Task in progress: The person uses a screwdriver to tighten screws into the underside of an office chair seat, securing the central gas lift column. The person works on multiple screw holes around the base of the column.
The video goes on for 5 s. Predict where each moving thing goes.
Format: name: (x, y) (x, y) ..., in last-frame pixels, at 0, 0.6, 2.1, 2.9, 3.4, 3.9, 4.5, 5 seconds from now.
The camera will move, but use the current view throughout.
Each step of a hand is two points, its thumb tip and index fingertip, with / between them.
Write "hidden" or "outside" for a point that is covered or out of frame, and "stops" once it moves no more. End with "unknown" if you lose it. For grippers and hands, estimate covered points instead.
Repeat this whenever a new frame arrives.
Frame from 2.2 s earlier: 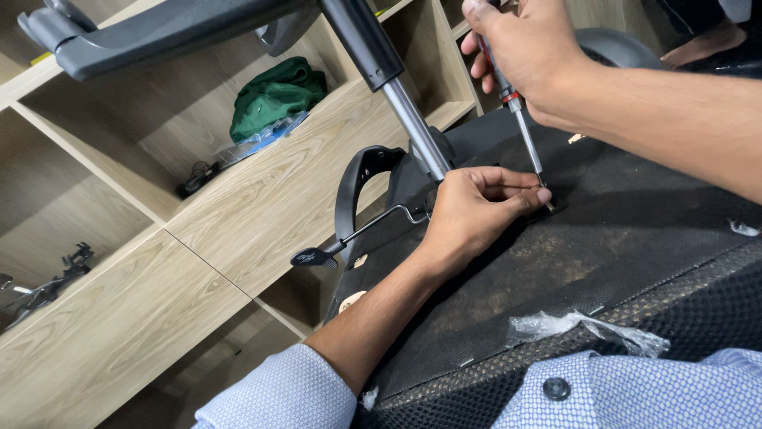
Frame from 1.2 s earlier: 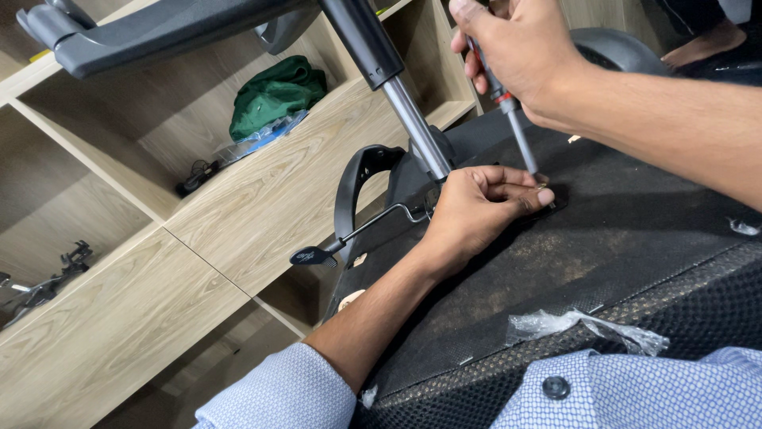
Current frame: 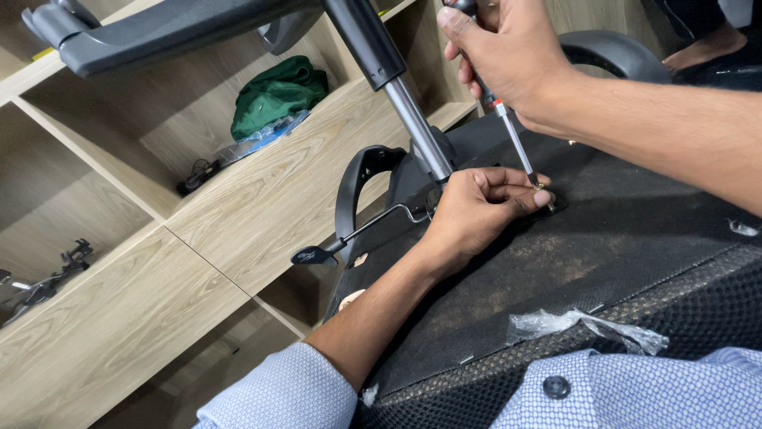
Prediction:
red and black handled screwdriver: (497, 102) (510, 109) (526, 106) (552, 117) (546, 127) (539, 136) (535, 150) (531, 157)
left hand: (543, 199)/(544, 187) (538, 209)/(543, 186) (550, 205)/(551, 177) (520, 211)/(528, 189) (510, 198)/(518, 185) (510, 216)/(525, 202) (516, 219)/(526, 209) (508, 229)/(524, 213)
right hand: (443, 16)/(448, 33) (449, 30)/(449, 20) (464, 39)/(473, 37) (534, 102)/(526, 108) unknown

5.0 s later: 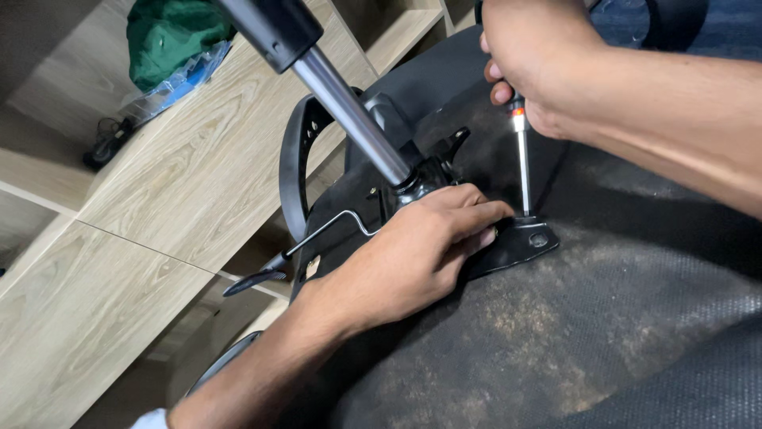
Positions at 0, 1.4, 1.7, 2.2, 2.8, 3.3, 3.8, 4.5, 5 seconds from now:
red and black handled screwdriver: (517, 112) (520, 61) (508, 77) (500, 78) (479, 95) (482, 93) (483, 90) (476, 86) (488, 84)
left hand: (490, 241)/(511, 211) (544, 216)/(516, 166) (539, 216)/(516, 165) (537, 218)/(517, 172) (549, 225)/(516, 173) (547, 222)/(513, 173) (554, 225)/(509, 166) (570, 226)/(518, 167) (564, 230)/(522, 167)
right hand: (494, 7)/(495, 29) outside outside outside outside/(403, 0) outside outside outside outside

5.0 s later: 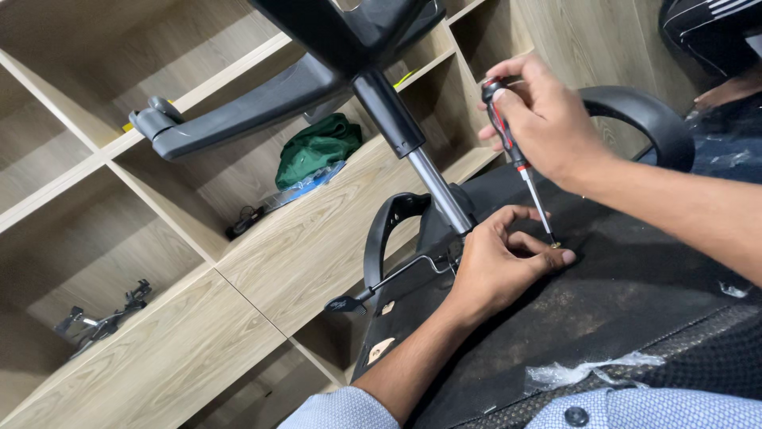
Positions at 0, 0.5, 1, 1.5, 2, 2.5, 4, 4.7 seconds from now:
red and black handled screwdriver: (519, 164) (516, 168) (512, 174) (514, 170) (514, 170) (510, 169) (502, 172) (506, 167)
left hand: (568, 258)/(541, 221) (567, 260)/(541, 222) (565, 260)/(537, 220) (569, 261)/(543, 222) (570, 261)/(552, 232) (565, 260)/(555, 237) (564, 257)/(549, 240) (563, 256)/(549, 237)
right hand: (493, 98)/(487, 81) (479, 111)/(482, 80) (458, 136)/(464, 96) (469, 131)/(477, 91) (465, 122)/(469, 91) (468, 121)/(467, 91) (441, 132)/(451, 103) (455, 102)/(462, 86)

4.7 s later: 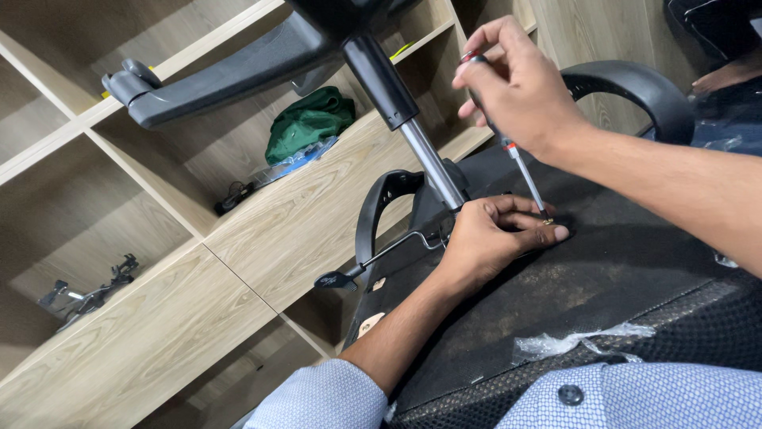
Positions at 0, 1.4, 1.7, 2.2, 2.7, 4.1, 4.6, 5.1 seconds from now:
red and black handled screwdriver: (508, 144) (501, 152) (502, 157) (515, 154) (503, 156) (502, 150) (503, 153) (495, 157)
right hand: (459, 74)/(466, 57) (452, 100)/(446, 69) (442, 113)/(446, 76) (459, 101)/(470, 62) (452, 100)/(447, 72) (450, 82)/(451, 67) (451, 96)/(449, 71) (445, 110)/(443, 80)

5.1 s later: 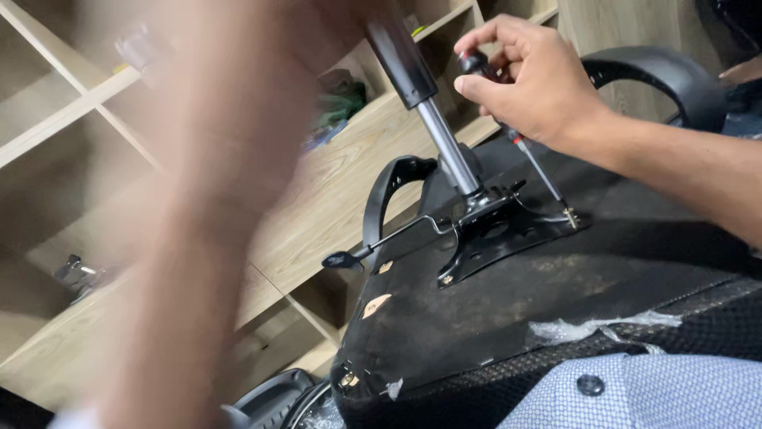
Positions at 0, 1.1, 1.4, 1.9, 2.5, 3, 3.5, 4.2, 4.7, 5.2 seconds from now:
red and black handled screwdriver: (516, 137) (527, 128) (522, 129) (531, 130) (532, 135) (539, 133) (539, 135) stops
left hand: outside (582, 208)/(561, 219) (577, 206)/(566, 216) (577, 210)/(572, 214) (579, 211)/(570, 218) (575, 212)/(570, 215) (574, 216)/(572, 215) (573, 218)/(575, 216) (572, 212)/(574, 211) (567, 217)/(568, 212)
right hand: (466, 85)/(464, 53) (478, 64)/(484, 39) (473, 47)/(474, 49) (490, 38)/(485, 40) (489, 47)/(488, 38) (490, 60)/(495, 37) (496, 61)/(505, 38) (499, 59)/(506, 38) (490, 70)/(501, 37) (498, 55)/(502, 30)

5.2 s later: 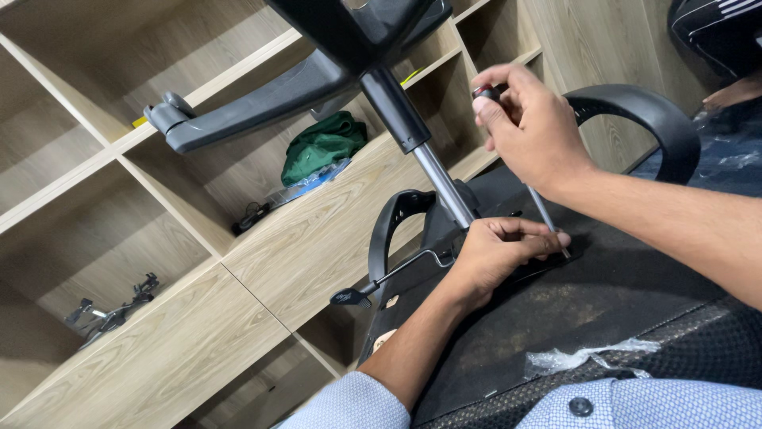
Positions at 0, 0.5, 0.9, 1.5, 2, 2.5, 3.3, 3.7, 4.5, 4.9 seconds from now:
left hand: (554, 244)/(556, 240) (565, 239)/(553, 247) (567, 237)/(552, 251) (567, 237)/(555, 246) (565, 240)/(554, 251) (567, 238)/(556, 250) (568, 237)/(552, 255) (565, 238)/(552, 252) stops
right hand: (478, 105)/(481, 83) (473, 106)/(463, 92) (463, 115)/(468, 95) (479, 96)/(489, 83) (472, 98)/(483, 86) (468, 107)/(487, 83) (472, 106)/(475, 87) (472, 108)/(488, 84) (469, 100)/(472, 86) (471, 102)/(481, 86)

